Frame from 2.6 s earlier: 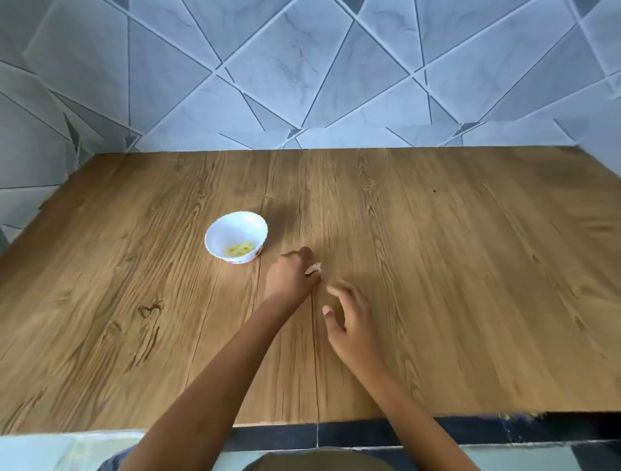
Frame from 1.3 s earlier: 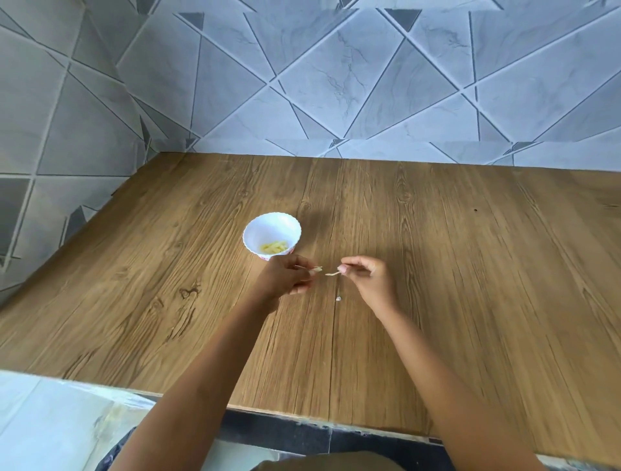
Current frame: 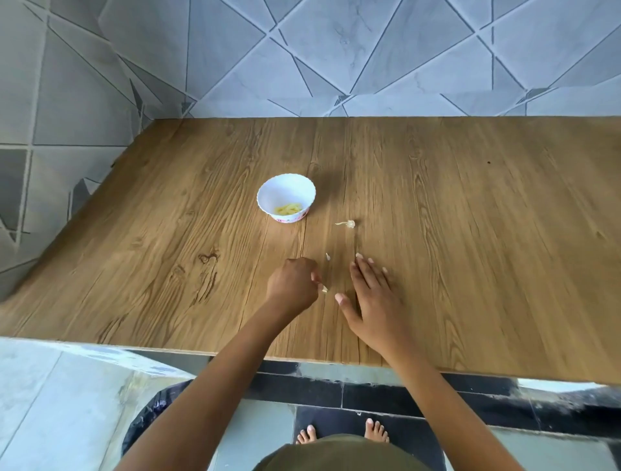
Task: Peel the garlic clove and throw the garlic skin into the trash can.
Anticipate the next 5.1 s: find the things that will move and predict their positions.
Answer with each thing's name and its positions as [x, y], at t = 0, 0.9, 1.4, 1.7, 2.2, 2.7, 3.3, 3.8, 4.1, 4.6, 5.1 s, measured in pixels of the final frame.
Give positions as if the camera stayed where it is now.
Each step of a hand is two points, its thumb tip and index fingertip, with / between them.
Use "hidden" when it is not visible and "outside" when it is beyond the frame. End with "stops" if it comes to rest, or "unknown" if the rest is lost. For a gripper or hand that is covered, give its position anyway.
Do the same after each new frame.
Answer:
garlic clove: [323, 288] [327, 281] [332, 276] [331, 270] [323, 266] [326, 268] [335, 263] [336, 266] [322, 262] [282, 252] [282, 254]
white garlic skin pieces: hidden hidden hidden hidden [320, 298] [320, 298] [320, 298] [320, 298] [320, 298] [320, 298] [347, 288]
left hand: [316, 278]/[318, 281] [320, 283]/[321, 290] [326, 277]/[330, 274] [326, 270]/[321, 269] [310, 269]/[312, 269] [318, 271]/[324, 273] [308, 268]/[313, 272] [326, 268]/[334, 258] [315, 265]/[320, 260] [273, 256]/[277, 250] [333, 286]/[338, 277]
right hand: [338, 291]/[352, 257] [335, 281]/[337, 288] [333, 283]/[324, 283] [332, 275]/[333, 272] [341, 273]/[331, 263] [330, 273]/[326, 274] [340, 273]/[334, 274] [340, 267]/[334, 285] [343, 273]/[333, 282] [366, 282]/[372, 259] [364, 284]/[370, 262]

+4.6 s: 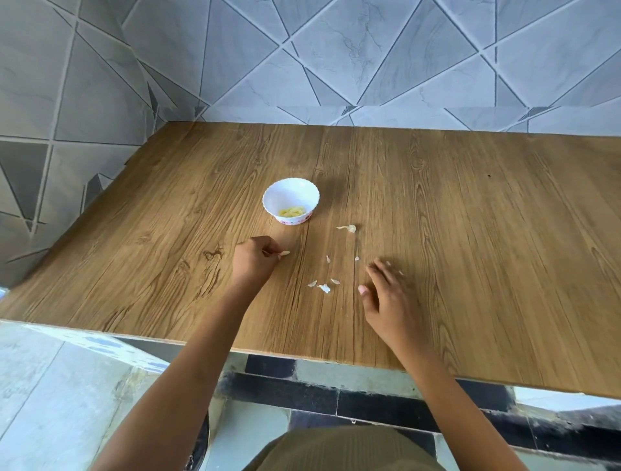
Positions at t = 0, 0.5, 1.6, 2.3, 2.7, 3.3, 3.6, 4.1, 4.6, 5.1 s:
garlic root piece with thin stalk: [350, 228] [350, 228] [350, 228] [350, 228] [350, 228] [351, 229] [351, 229] [351, 230] [374, 229] [372, 256]
white garlic skin pieces: [324, 287] [343, 283] [406, 272] [430, 268] [448, 269] [425, 257] [419, 253] [425, 244] [417, 237] [378, 250]
left hand: [274, 257]/[278, 251] [331, 287]/[336, 279] [344, 246]/[351, 246] [341, 258]/[342, 256] [362, 256]/[362, 253] [376, 246]/[388, 249] [368, 244]/[384, 246] [345, 220]/[352, 214] [370, 229]/[377, 223] [332, 237]/[344, 233]
right hand: [363, 285]/[369, 263] [361, 286]/[367, 266] [379, 261]/[364, 256] [398, 260]/[384, 252] [407, 260]/[393, 251] [382, 250]/[372, 241] [380, 246]/[371, 241] [389, 244]/[375, 235] [390, 241]/[378, 234] [372, 244]/[358, 238]

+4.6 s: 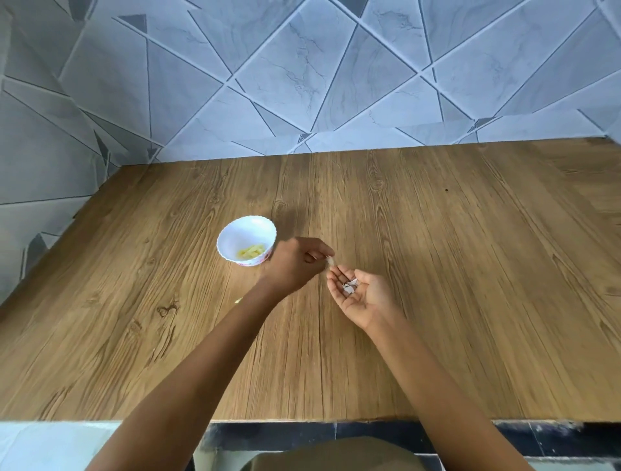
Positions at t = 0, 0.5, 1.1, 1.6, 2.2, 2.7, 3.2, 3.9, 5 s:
garlic root piece with thin stalk: [330, 260] [331, 290] [344, 332] [354, 333] [329, 329] [322, 324] [194, 379] outside hidden
white garlic skin pieces: [349, 287] [330, 297] [341, 340] [352, 342] [327, 338] [321, 333] [194, 389] outside hidden
left hand: [324, 263]/[331, 255] [285, 278]/[297, 271] [282, 331]/[299, 323] [294, 340]/[298, 340] [316, 326]/[327, 325] [265, 322]/[274, 305] [111, 470]/[91, 439] outside outside
right hand: [349, 271]/[334, 266] [330, 278]/[313, 274] [341, 318]/[323, 310] [350, 319]/[332, 314] [320, 319]/[311, 316] [319, 312]/[301, 311] [186, 368]/[157, 380] outside outside

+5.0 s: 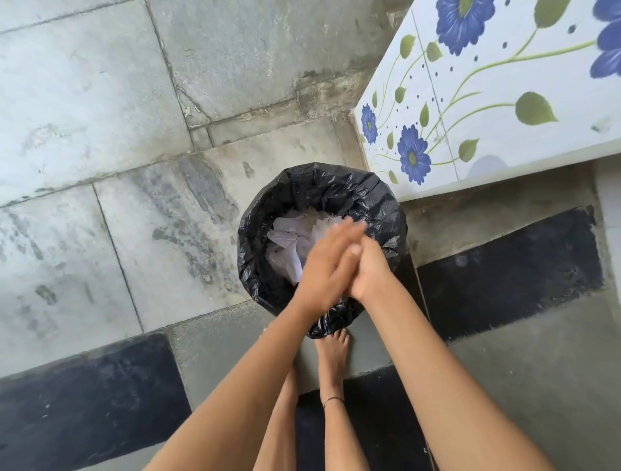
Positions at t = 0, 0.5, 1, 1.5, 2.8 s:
left hand: [351, 242]/[358, 221] [307, 247]/[301, 225] unknown
right hand: [349, 235]/[330, 233] [346, 250]/[353, 230] unknown

